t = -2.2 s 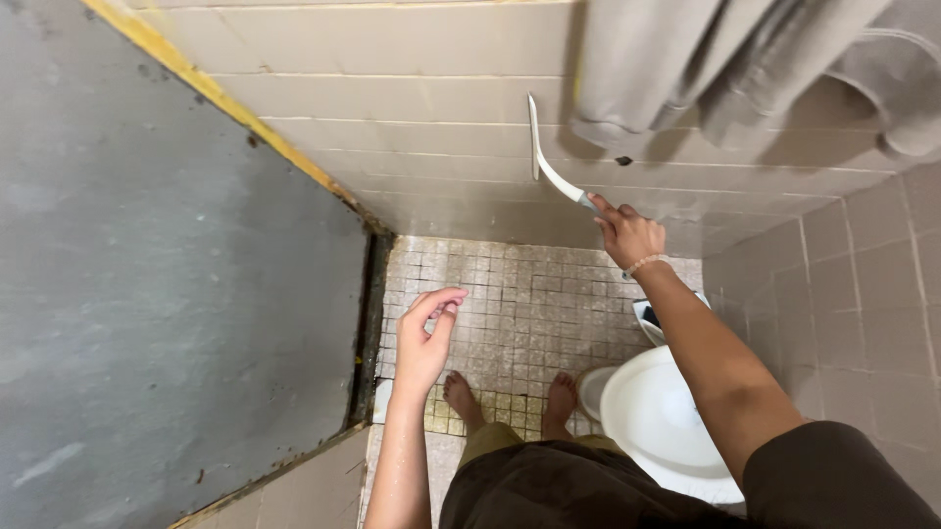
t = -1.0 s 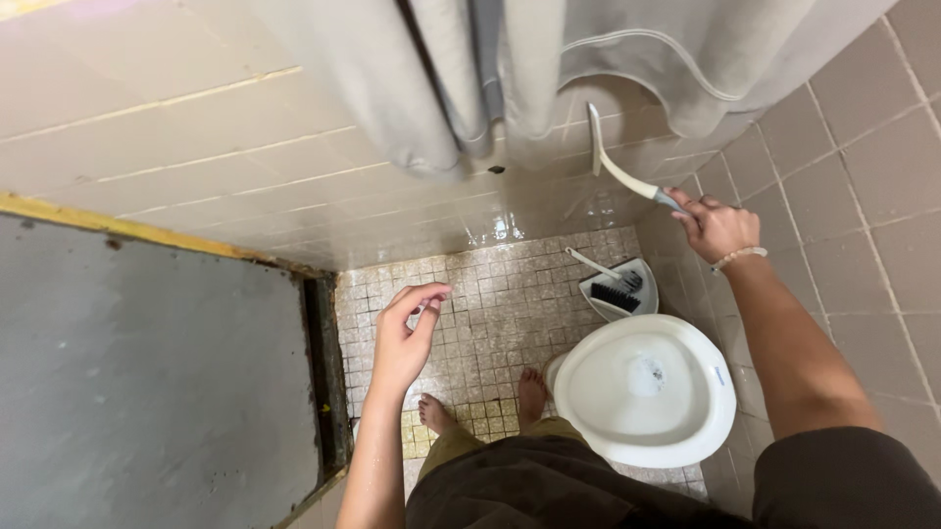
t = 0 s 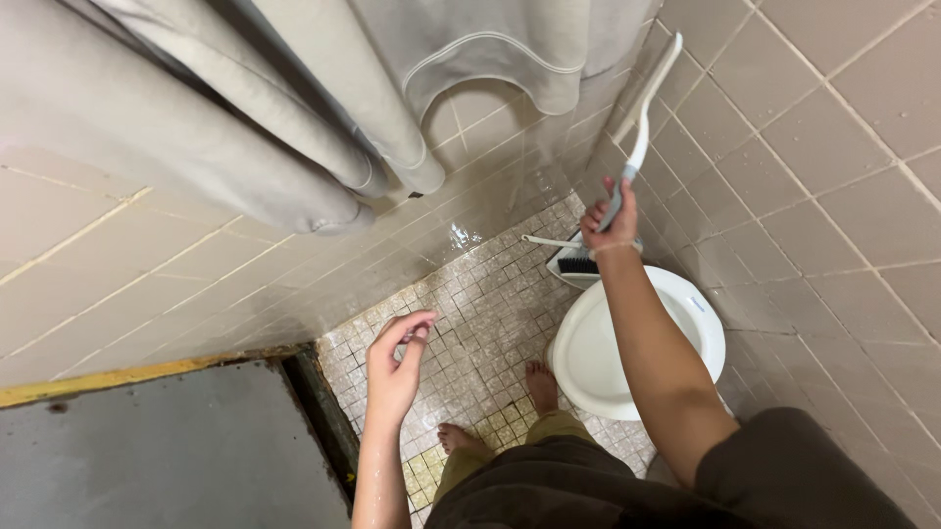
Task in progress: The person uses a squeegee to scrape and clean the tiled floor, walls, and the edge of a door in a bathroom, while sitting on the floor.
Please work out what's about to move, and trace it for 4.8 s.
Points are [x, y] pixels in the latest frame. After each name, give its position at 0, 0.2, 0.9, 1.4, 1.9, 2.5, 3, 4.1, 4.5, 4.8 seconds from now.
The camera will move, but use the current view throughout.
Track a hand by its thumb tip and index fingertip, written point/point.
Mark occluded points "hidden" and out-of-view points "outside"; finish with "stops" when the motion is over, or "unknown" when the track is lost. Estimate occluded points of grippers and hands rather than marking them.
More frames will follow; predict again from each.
white squeegee with grey grip: [643, 135] [625, 95] [629, 115] [546, 149] [447, 208] [437, 238] [579, 222] [600, 106] [562, 147] [491, 188]
left hand: [424, 331]/[434, 313] [399, 337]/[408, 319] [394, 355]/[403, 339] [373, 386]/[382, 371] [288, 439]/[297, 422] [285, 443]/[294, 426] [401, 383]/[412, 368] [408, 340]/[412, 327] [401, 345]/[407, 334] [387, 348]/[393, 337]
right hand: [627, 179]/[610, 182] [612, 143]/[594, 148] [595, 151]/[622, 143] [515, 199]/[546, 185] [425, 250]/[453, 233] [439, 299]/[455, 277] [565, 273]/[583, 253] [587, 139]/[592, 126] [552, 173]/[549, 177] [476, 220]/[484, 212]

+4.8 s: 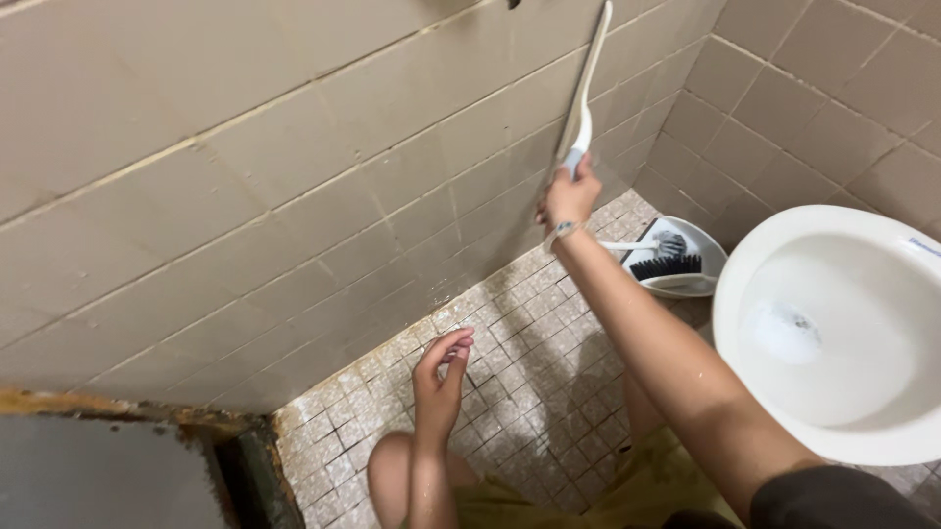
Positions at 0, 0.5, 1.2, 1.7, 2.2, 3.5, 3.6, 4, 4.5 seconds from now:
white squeegee with grey grip: [585, 118] [441, 173] [394, 211] [147, 323] [122, 293] [304, 212] [321, 204] [415, 164] [458, 202]
left hand: [464, 349]/[471, 331] [416, 368]/[418, 350] [377, 382]/[380, 363] [358, 408]/[361, 388] [349, 418]/[354, 397] [387, 380]/[393, 362] [389, 376]/[395, 358] [408, 357]/[415, 341] [411, 355]/[419, 339]
right hand: [565, 165]/[571, 157] [422, 236]/[445, 212] [477, 286]/[455, 262] [300, 290]/[230, 313] [240, 276]/[183, 287] [429, 197]/[369, 208] [447, 190]/[388, 201] [525, 162]/[474, 167] [553, 208]/[515, 208]

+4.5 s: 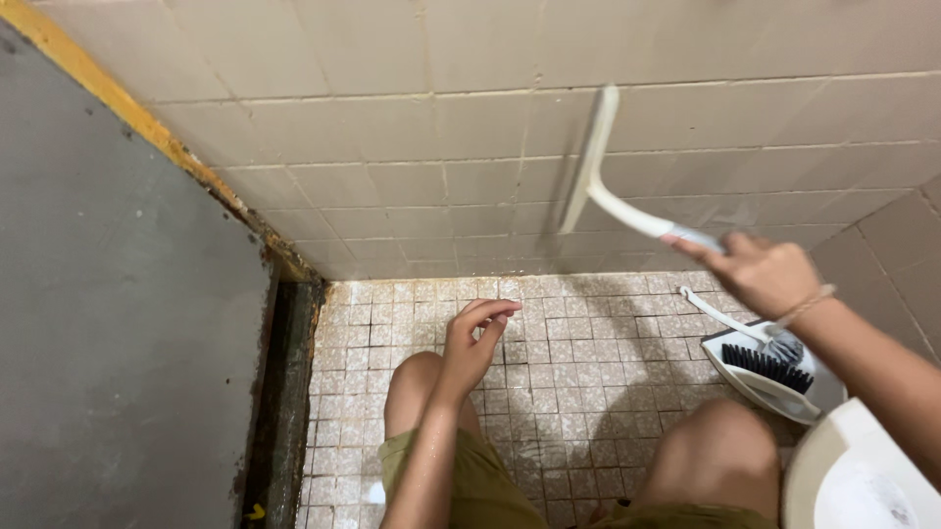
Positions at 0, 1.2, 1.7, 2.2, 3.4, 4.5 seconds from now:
white squeegee with grey grip: [610, 204] [324, 196] [489, 201] [449, 229] [552, 212] [374, 203]
left hand: [503, 317]/[518, 307] [373, 339]/[381, 324] [408, 326]/[418, 312] [435, 318]/[445, 304] [448, 323]/[459, 310] [436, 334]/[434, 312]
right hand: [700, 254]/[664, 236] [410, 218]/[367, 207] [569, 227]/[535, 215] [523, 255]/[493, 247] [612, 260]/[589, 240] [447, 256]/[416, 230]

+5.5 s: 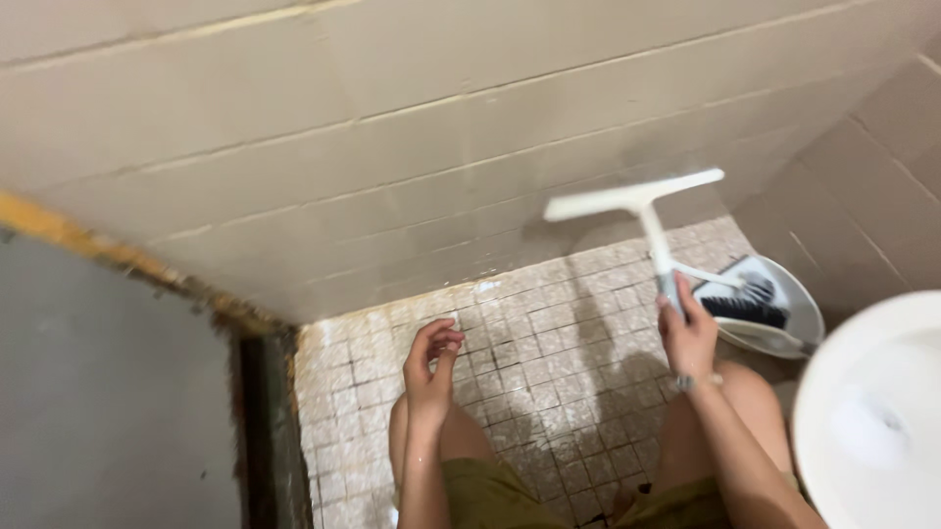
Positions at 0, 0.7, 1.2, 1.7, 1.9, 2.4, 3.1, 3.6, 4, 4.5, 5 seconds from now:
white squeegee with grey grip: [648, 216] [760, 177] [771, 150] [627, 194] [567, 207] [465, 225] [530, 128] [496, 185] [521, 257] [578, 266] [887, 369]
left hand: [455, 346]/[454, 324] [562, 328]/[573, 315] [555, 333]/[566, 325] [525, 346]/[537, 333] [500, 348]/[512, 334] [432, 347]/[439, 326] [435, 339]/[443, 317] [409, 335]/[417, 313] [396, 340]/[405, 320] [471, 311]/[485, 289] [819, 376]/[859, 352]
right hand: [666, 299]/[675, 275] [756, 209]/[740, 216] [735, 178]/[716, 185] [591, 230]/[584, 228] [533, 250]/[528, 250] [450, 277]/[442, 287] [525, 237]/[550, 201] [505, 263]/[520, 234] [531, 301]/[539, 282] [610, 325]/[609, 339] [880, 444]/[859, 437]

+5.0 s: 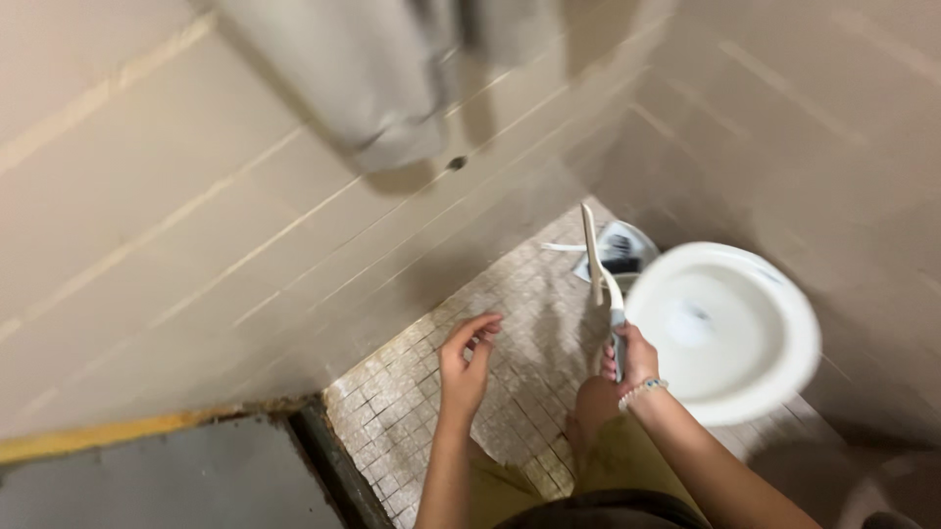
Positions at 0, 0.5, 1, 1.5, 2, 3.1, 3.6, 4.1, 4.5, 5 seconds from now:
white squeegee with grey grip: [609, 281] [727, 189] [723, 20] outside [842, 14] outside outside outside outside outside
left hand: [490, 337]/[500, 318] [635, 285]/[654, 269] [667, 229]/[685, 215] [710, 174]/[732, 165] [794, 171]/[818, 164] outside outside [938, 246]/outside outside outside
right hand: [619, 328]/[613, 327] [754, 292]/[765, 243] [755, 100]/[755, 65] [752, 70]/[750, 38] [872, 109]/[878, 70] outside outside outside outside outside

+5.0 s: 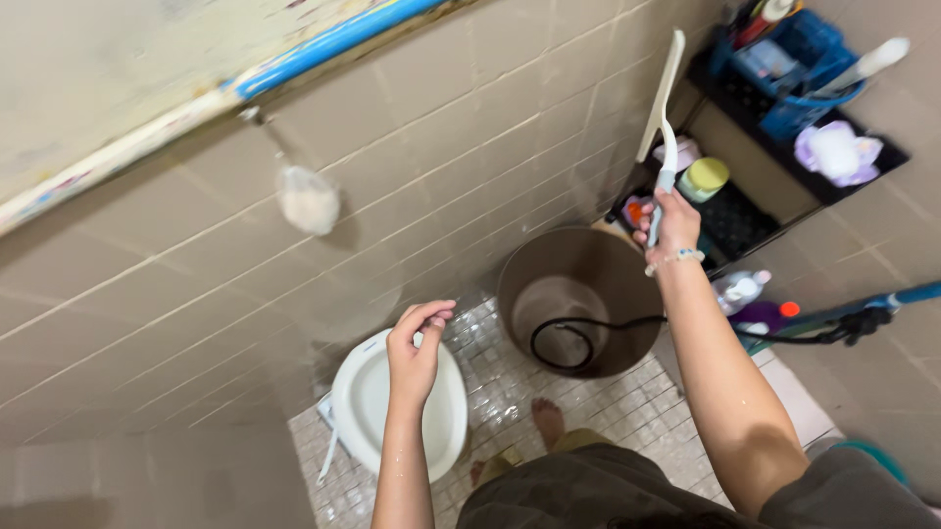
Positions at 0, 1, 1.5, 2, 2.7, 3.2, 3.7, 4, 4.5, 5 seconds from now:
white squeegee with grey grip: [668, 135] [617, 108] [452, 190] [385, 227] [637, 178] [648, 152] [587, 170] [524, 202] [404, 262] [334, 321]
left hand: [441, 321]/[451, 305] [440, 306]/[446, 288] [334, 369]/[341, 350] [298, 389]/[305, 371] [439, 318]/[449, 301] [475, 306]/[481, 287] [428, 349]/[435, 331] [389, 374]/[397, 356] [279, 461]/[284, 441] [224, 518]/[229, 495]
right hand: [659, 189]/[655, 186] [574, 154]/[612, 142] [415, 249]/[455, 228] [377, 297]/[406, 263] [623, 221]/[636, 212] [641, 180]/[644, 178] [556, 204]/[584, 201] [494, 245]/[524, 238] [377, 308]/[407, 294] [376, 356]/[373, 335]

